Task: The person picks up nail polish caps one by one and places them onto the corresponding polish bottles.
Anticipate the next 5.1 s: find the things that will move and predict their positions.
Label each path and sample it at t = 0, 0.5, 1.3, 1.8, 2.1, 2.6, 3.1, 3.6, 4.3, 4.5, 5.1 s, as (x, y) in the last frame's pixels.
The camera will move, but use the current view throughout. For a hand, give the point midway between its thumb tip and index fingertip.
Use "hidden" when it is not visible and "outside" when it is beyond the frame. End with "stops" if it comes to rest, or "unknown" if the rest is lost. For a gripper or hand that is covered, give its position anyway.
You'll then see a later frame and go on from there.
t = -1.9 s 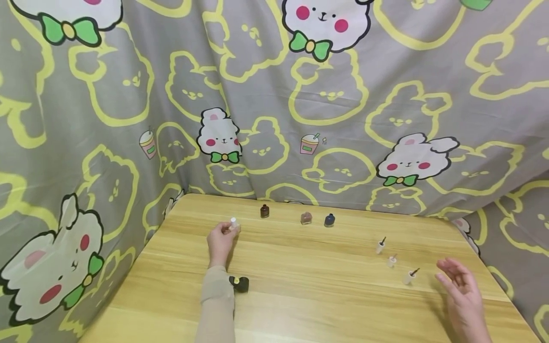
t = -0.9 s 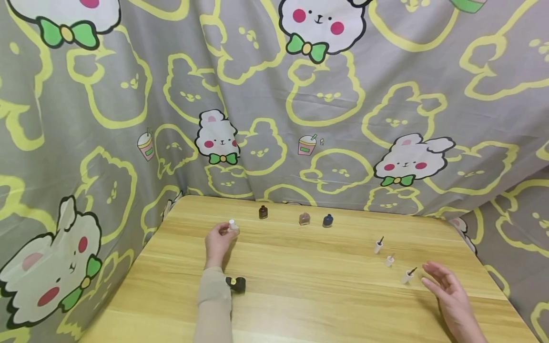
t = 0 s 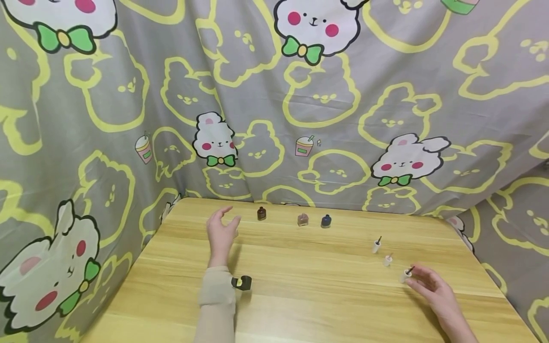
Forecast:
dark red nail polish bottle: (262, 214) (262, 214) (262, 214) (262, 214) (261, 213) (261, 212) (262, 212) (264, 214) (268, 217) (270, 220) (279, 226)
white cap with dark red brush: (407, 275) (406, 275) (407, 274) (406, 275) (406, 275) (406, 275) (407, 275) (408, 275) (408, 274) (408, 272) (396, 269)
left hand: (235, 212) (254, 212) (265, 216) (260, 214) (259, 212) (261, 211) (263, 212) (267, 214) (271, 218) (273, 221) (281, 228)
right hand: (413, 276) (409, 276) (407, 279) (406, 278) (406, 278) (407, 279) (408, 279) (407, 279) (408, 279) (406, 277) (394, 274)

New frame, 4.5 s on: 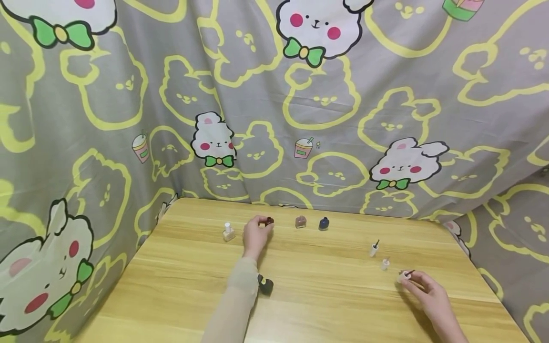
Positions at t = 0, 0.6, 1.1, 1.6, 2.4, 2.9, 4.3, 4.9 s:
dark red nail polish bottle: (269, 222) (277, 228) (285, 232) (294, 237) (302, 241) (303, 244) (308, 251) (310, 253)
white cap with dark red brush: (406, 276) (395, 273) (372, 268) (357, 259) (343, 251) (342, 250) (338, 251) (337, 253)
left hand: (271, 223) (279, 230) (289, 234) (299, 240) (306, 243) (309, 246) (314, 254) (316, 255)
right hand: (404, 281) (393, 278) (372, 273) (356, 264) (342, 252) (340, 250) (336, 253) (336, 254)

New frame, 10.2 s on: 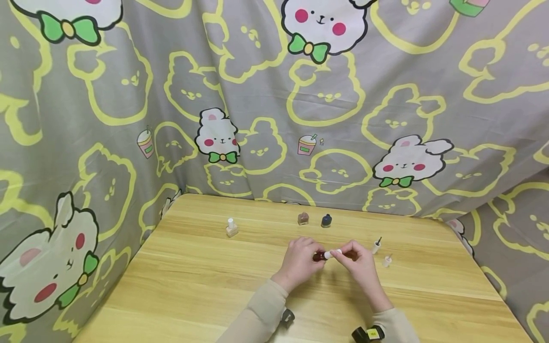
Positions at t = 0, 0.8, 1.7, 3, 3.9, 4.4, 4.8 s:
dark red nail polish bottle: (318, 256) (316, 254) (318, 256) (318, 256) (320, 258) (314, 251) (305, 243)
white cap with dark red brush: (332, 253) (329, 251) (332, 253) (332, 253) (334, 255) (327, 246) (316, 236)
left hand: (326, 259) (324, 256) (327, 258) (326, 259) (329, 261) (322, 253) (312, 244)
right hand: (337, 254) (337, 246) (337, 253) (337, 253) (340, 254) (340, 249) (349, 244)

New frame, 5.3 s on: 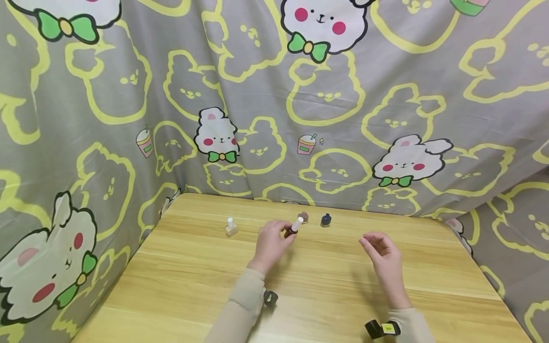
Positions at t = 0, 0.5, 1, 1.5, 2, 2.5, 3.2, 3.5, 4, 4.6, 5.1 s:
dark red nail polish bottle: (290, 232) (279, 226) (270, 223) (265, 220) (261, 217) (262, 216) (257, 218) stops
white cap with dark red brush: (298, 224) (284, 218) (273, 215) (266, 212) (263, 210) (263, 208) (258, 211) stops
left hand: (295, 233) (283, 228) (273, 224) (267, 221) (264, 218) (265, 217) (259, 218) (259, 218) (258, 211) (260, 202) (274, 199)
right hand: (366, 240) (392, 236) (416, 236) (435, 239) (432, 247) (422, 251) (408, 255) (408, 256) (404, 258) (399, 260) (391, 261)

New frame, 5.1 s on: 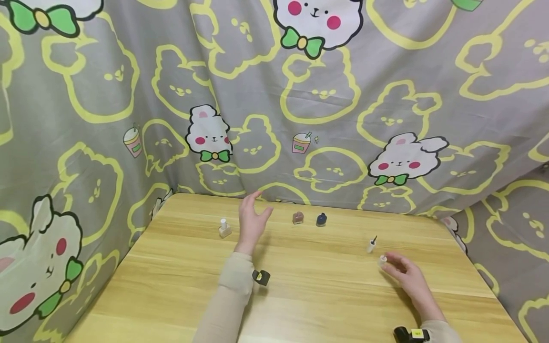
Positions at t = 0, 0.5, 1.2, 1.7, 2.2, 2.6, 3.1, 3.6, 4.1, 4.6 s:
left hand: (268, 200) (284, 207) (294, 214) (296, 214) (298, 216) (300, 219) (300, 219) (297, 220) (294, 223) (303, 226)

